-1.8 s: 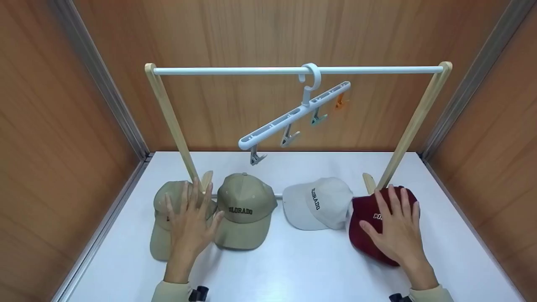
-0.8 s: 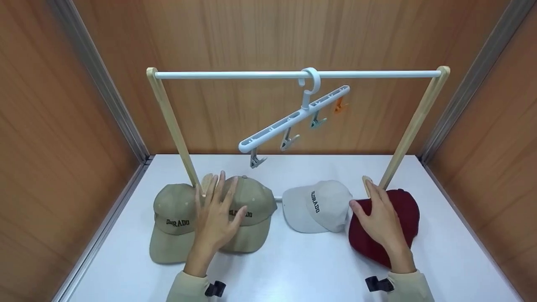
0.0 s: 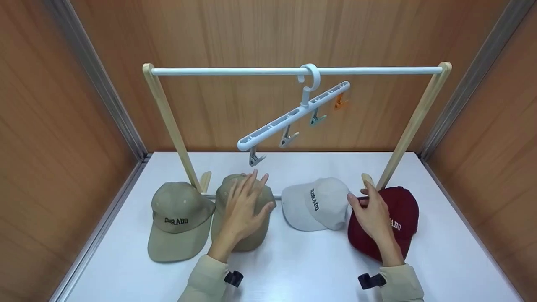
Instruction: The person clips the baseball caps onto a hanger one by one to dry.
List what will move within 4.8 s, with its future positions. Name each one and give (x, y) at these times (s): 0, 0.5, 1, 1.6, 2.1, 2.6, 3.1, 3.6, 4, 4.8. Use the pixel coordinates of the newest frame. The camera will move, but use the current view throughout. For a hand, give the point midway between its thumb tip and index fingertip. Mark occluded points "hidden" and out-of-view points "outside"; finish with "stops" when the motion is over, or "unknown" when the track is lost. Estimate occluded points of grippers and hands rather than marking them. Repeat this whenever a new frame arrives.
white baseball cap: (316, 204) (316, 204) (316, 204) (316, 204) (318, 203) (319, 202) (319, 201) (318, 207) (312, 213) (317, 220)
left hand: (266, 189) (277, 188) (282, 188) (287, 187) (292, 186) (293, 186) (296, 185) (305, 178) (310, 175) (307, 183)
right hand: (354, 187) (350, 193) (348, 198) (345, 200) (344, 199) (344, 195) (344, 192) (334, 186) (324, 189) (325, 189)

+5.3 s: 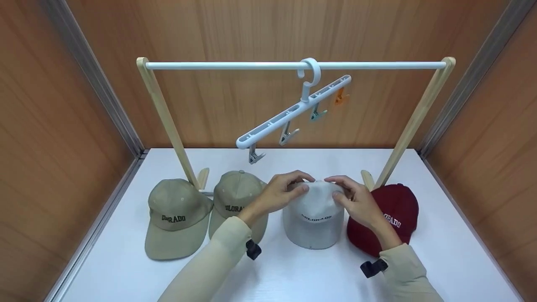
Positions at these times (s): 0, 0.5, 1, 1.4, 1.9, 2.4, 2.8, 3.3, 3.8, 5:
white baseball cap: (315, 213) (314, 210) (318, 206) (319, 202) (322, 196) (321, 191) (326, 187) (332, 182) (335, 175) (347, 162)
left hand: (308, 185) (308, 184) (310, 179) (314, 172) (316, 165) (319, 161) (322, 159) (329, 152) (330, 144) (342, 129)
right hand: (325, 187) (327, 186) (330, 181) (332, 176) (334, 168) (336, 163) (340, 160) (347, 152) (349, 144) (360, 130)

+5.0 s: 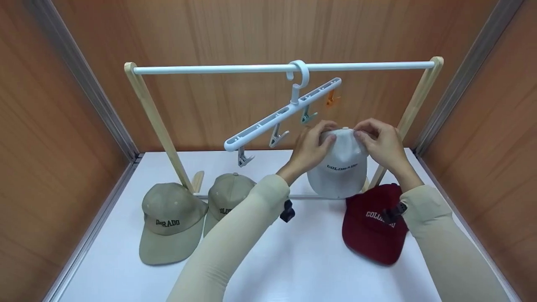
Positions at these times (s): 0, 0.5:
left hand: (333, 131) (327, 115)

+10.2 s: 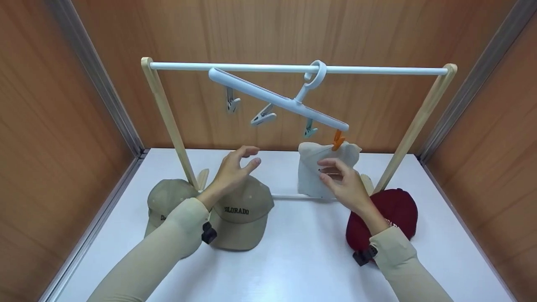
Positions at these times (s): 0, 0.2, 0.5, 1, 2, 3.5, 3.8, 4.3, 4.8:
khaki baseball cap: (241, 212) (241, 212) (241, 212) (241, 212) (242, 212) (253, 214) (259, 211) (263, 209) (271, 205)
left hand: (255, 155) (247, 156) (235, 160) (229, 167) (229, 173) (245, 178) (253, 177) (257, 175) (260, 175)
right hand: (316, 169) (310, 173) (301, 177) (291, 179) (285, 182) (275, 183) (273, 182) (275, 181) (279, 178)

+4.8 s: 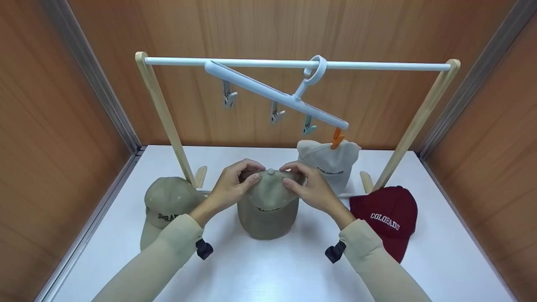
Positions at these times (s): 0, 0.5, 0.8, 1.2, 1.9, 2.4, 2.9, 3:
khaki baseball cap: (269, 204) (273, 201) (274, 197) (279, 190) (279, 182) (280, 181) (286, 182) (287, 181)
left hand: (259, 173) (263, 171) (265, 168) (271, 162) (276, 152) (279, 147) (285, 146) (285, 146)
right hand: (278, 176) (282, 175) (285, 172) (291, 165) (296, 155) (307, 133) (304, 122) (304, 122)

